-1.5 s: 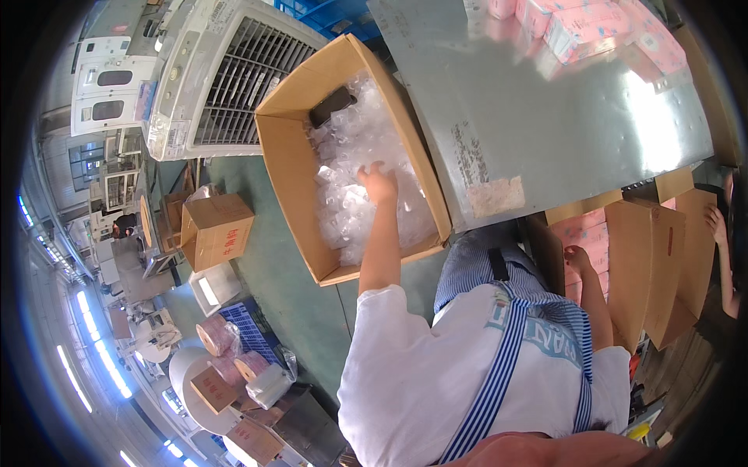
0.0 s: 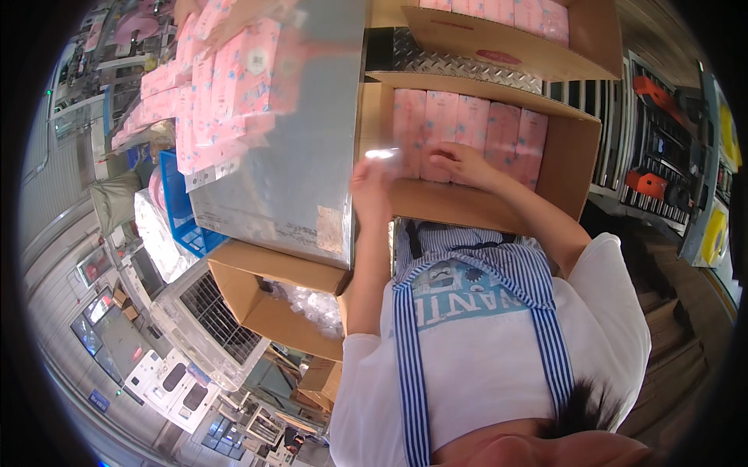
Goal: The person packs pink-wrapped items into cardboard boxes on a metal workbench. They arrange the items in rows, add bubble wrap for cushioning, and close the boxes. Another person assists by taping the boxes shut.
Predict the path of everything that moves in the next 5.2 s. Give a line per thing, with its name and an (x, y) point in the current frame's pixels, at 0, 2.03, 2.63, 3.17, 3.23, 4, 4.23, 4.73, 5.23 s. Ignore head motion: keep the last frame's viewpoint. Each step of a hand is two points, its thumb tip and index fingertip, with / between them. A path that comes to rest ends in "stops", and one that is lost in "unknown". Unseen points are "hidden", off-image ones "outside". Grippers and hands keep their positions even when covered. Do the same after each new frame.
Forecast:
pair of pink tissue packs: hidden (284, 125) (421, 137) (414, 144) stops
pink tissue pack: hidden (259, 53) (259, 53) (297, 47) (322, 39) (306, 38) (309, 48) (356, 89) (396, 108)
pink tissue pack: hidden (176, 94) (176, 94) (176, 94) (176, 94) (176, 94) (232, 83) (294, 124) (311, 121)
pink tissue pack: hidden (143, 114) (143, 114) (143, 114) (143, 114) (194, 96) (218, 100) (263, 145) (260, 150)
left hand: (377, 160)/(378, 158) (286, 164)/(273, 138) (402, 158)/(394, 142) (281, 37)/(270, 24) (293, 32)/(286, 17) (206, 97)/(179, 106) (243, 100)/(211, 105) (253, 144)/(266, 136) (262, 146)/(271, 129)
right hand: (438, 161)/(432, 156) (318, 135)/(319, 89) (443, 151)/(464, 134) (395, 99)/(400, 70) (371, 81)/(376, 47) (258, 46)/(273, 13) (271, 64)/(277, 31) (328, 69)/(336, 64) (407, 108)/(399, 81)

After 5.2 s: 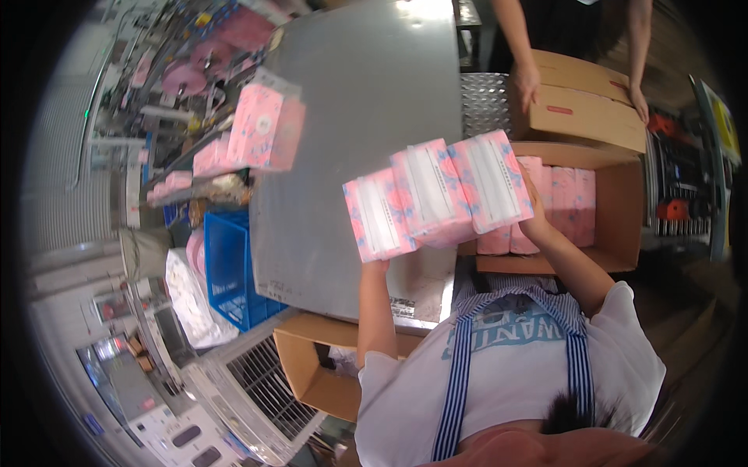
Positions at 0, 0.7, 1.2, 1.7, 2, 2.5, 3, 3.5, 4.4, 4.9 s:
brown cardboard box with red print: (561, 210) (561, 210) (565, 210) (575, 196) (584, 196) (582, 199) (583, 204) (633, 167) (667, 161) (680, 162)
pink tissue pack: (491, 181) (608, 200) (609, 215) (623, 202) (620, 202) hidden hidden hidden hidden hidden
pink tissue pack: (431, 189) (575, 212) (575, 212) (587, 198) (590, 200) (590, 178) hidden hidden hidden hidden
pink tissue pack: (379, 215) (547, 213) (542, 209) (555, 195) (562, 195) (565, 175) hidden hidden hidden hidden
left hand: (370, 213)/(372, 199) (538, 210)/(531, 201) (537, 229)/(539, 203) (495, 206)/(477, 193) (554, 220)/(548, 198) (543, 202)/(516, 189) (533, 200)/(516, 193) (598, 163)/(585, 156) (658, 146)/(640, 138) (578, 207)/(570, 201)
right hand: (521, 177)/(507, 155) (602, 215)/(611, 206) (627, 216)/(631, 211) (628, 205)/(633, 201) (615, 261)/(615, 228) (603, 174)/(605, 162) (581, 212)/(584, 197) (665, 153)/(671, 148) (661, 185)/(667, 172) (682, 185)/(689, 176)

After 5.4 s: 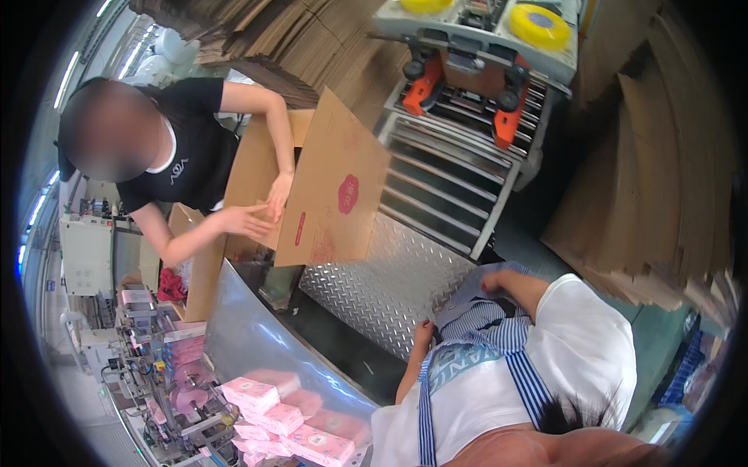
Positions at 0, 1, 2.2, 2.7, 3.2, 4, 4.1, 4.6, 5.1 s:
brown cardboard box with red print: hidden hidden (359, 295) (368, 318) (387, 294) (423, 312) (424, 305) (411, 301) (411, 309)
left hand: (434, 321)/(433, 321) (482, 280)/(477, 271) (363, 340)/(337, 330) (302, 331)/(268, 314) (330, 311)/(325, 302) (330, 349)/(324, 348) (360, 331)/(358, 330) (403, 344)/(396, 330) (386, 350)/(359, 345)

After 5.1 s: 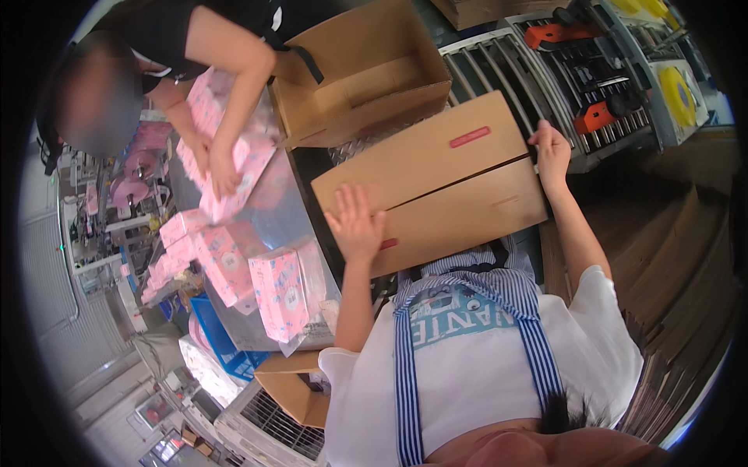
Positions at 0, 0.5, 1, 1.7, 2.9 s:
brown cardboard box with red print: (430, 184) (504, 154) (396, 193) (417, 192) (421, 197)
pair of pink tissue packs: (257, 280) (257, 280) (257, 280) (243, 282) (363, 218)
left hand: (378, 209)/(354, 187) (387, 184)/(400, 173) (330, 234)/(329, 232) (274, 230)/(273, 230) (365, 241)/(357, 211)
right hand: (531, 132)/(525, 143) (613, 144)/(602, 143) (491, 162)/(487, 126) (484, 168)/(488, 143) (386, 202)/(394, 193)

